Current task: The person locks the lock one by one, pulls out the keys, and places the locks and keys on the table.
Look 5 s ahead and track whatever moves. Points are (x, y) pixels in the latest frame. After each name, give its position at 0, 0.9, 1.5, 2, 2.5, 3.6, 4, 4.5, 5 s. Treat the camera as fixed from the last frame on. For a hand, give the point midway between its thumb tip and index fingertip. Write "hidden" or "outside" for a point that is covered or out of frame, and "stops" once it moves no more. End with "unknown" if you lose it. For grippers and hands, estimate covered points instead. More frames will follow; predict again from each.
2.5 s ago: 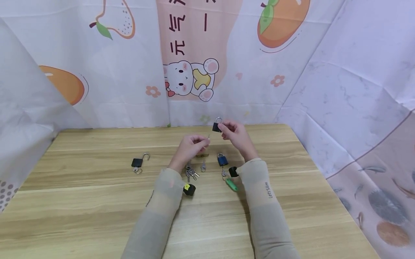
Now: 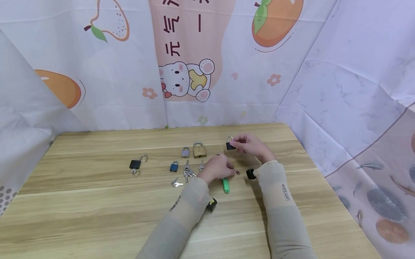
small black padlock: (230, 145) (232, 156) stops
larger black padlock: (136, 164) (136, 164) (136, 164) (136, 164) (136, 164) (136, 163) (138, 162) (139, 154) (147, 145)
brass key on a ring: (136, 172) (136, 172) (136, 172) (136, 172) (136, 172) (137, 171) (139, 170) (140, 167) (149, 155)
left hand: (239, 175) (236, 167) (237, 161) (195, 145) (136, 146) (140, 166) (143, 167) (144, 160) (153, 149)
right hand: (234, 144) (237, 156) (239, 154) (201, 143) (152, 144) (148, 152) (149, 152) (151, 147) (156, 139)

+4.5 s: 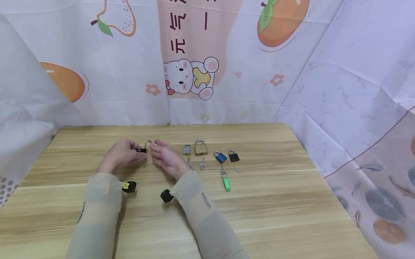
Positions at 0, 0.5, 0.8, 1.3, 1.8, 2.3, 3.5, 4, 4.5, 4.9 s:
larger black padlock: (142, 150) (150, 142) (155, 141) (160, 142) (161, 141) (162, 141) (165, 139) (169, 137) (166, 132) (166, 132)
brass key on a ring: (143, 163) (152, 152) (156, 151) (161, 152) (161, 152) (162, 152) (161, 149) (170, 149) (169, 145) (170, 144)
left hand: (146, 157) (156, 146) (162, 144) (166, 147) (167, 146) (168, 146) (170, 139) (174, 144) (171, 139) (172, 139)
right hand: (154, 143) (159, 136) (162, 134) (164, 132) (166, 132) (166, 131) (168, 131) (172, 127) (169, 131) (169, 131)

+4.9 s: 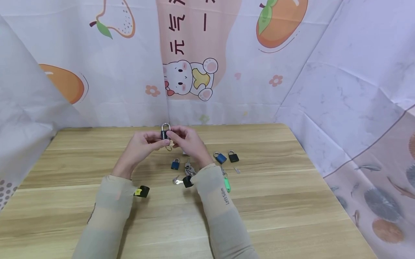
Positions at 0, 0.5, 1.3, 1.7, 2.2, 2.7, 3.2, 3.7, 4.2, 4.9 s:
larger black padlock: (165, 133) (166, 132) (166, 133) (165, 134) (174, 126) (168, 131) (168, 133) (169, 136) (165, 138) (162, 145)
brass key on a ring: (170, 145) (171, 144) (170, 145) (169, 147) (162, 168) (159, 173) stops
left hand: (171, 140) (170, 142) (169, 143) (169, 148) (166, 166) (160, 174) (160, 174) (163, 158) (163, 140) (159, 146)
right hand: (169, 132) (169, 131) (168, 133) (169, 132) (177, 127) (171, 132) (170, 134) (170, 136) (168, 138) (168, 146)

